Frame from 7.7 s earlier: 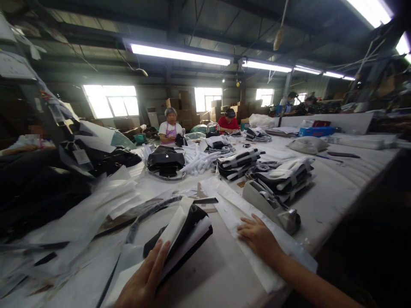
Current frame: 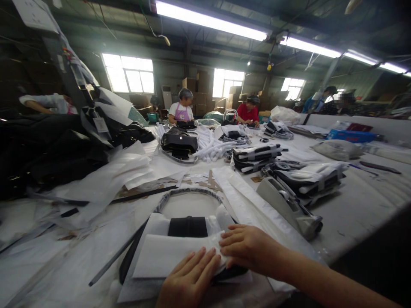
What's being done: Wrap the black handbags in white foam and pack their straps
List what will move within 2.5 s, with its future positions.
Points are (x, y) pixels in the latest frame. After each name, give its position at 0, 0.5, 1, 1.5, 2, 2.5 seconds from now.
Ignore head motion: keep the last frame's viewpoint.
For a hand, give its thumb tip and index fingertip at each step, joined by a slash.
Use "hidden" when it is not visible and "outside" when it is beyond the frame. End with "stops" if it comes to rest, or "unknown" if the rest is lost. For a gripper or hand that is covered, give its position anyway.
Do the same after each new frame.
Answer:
thin white foam strip: (220, 242) (222, 250) (224, 270) (227, 282) (227, 281) (225, 272)
left hand: (207, 273)/(219, 258) (206, 272)/(221, 255) (207, 279)/(224, 262) (205, 277)/(223, 261) (208, 277)/(227, 263) (216, 282)/(229, 264)
right hand: (225, 268)/(221, 259) (235, 281)/(231, 279) outside outside unknown

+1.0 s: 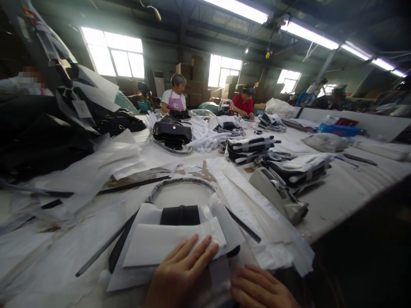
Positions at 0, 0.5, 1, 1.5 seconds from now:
thin white foam strip: (215, 255) (218, 265) (218, 265) (217, 256)
left hand: (198, 264)/(216, 248) (196, 262)/(214, 247) (200, 262)/(219, 248) (207, 267)/(220, 249)
right hand: (248, 307)/(233, 293) outside/(224, 305) unknown

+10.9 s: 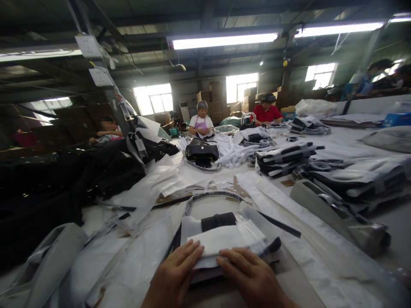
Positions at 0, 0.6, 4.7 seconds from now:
black handbag with white foam padding: (220, 240) (218, 238) (212, 221)
thin white foam strip: (252, 235) (252, 235) (240, 203)
left hand: (192, 266)/(203, 247) (187, 267)/(194, 259) (182, 250)/(188, 225)
right hand: (233, 272)/(219, 262) (223, 262)/(213, 245) (240, 286)/(236, 256)

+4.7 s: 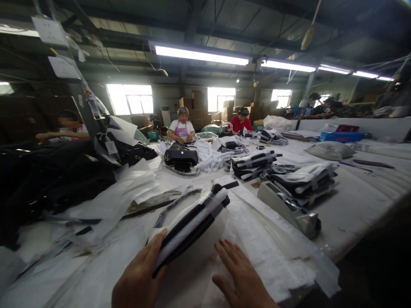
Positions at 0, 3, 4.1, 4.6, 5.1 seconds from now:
black handbag with white foam padding: (187, 224) (216, 264) (214, 248) (213, 241) (211, 243)
thin white foam strip: (214, 204) (242, 234) stops
thin white foam strip: (243, 235) (184, 282) (198, 302) (198, 299) (203, 301)
left hand: (155, 258)/(162, 231) outside (174, 300)/(198, 273) (177, 292)/(197, 270) (184, 294)/(199, 272)
right hand: (212, 285)/(210, 257) outside outside unknown

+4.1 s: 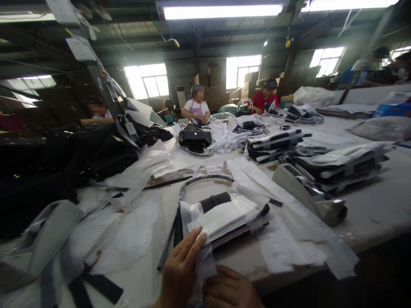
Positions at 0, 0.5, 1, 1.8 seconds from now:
thin white foam strip: (204, 257) (203, 252) (205, 255) (196, 235)
left hand: (183, 252)/(204, 236) (185, 247)/(203, 234) (191, 249)/(205, 236) (196, 248)/(202, 234)

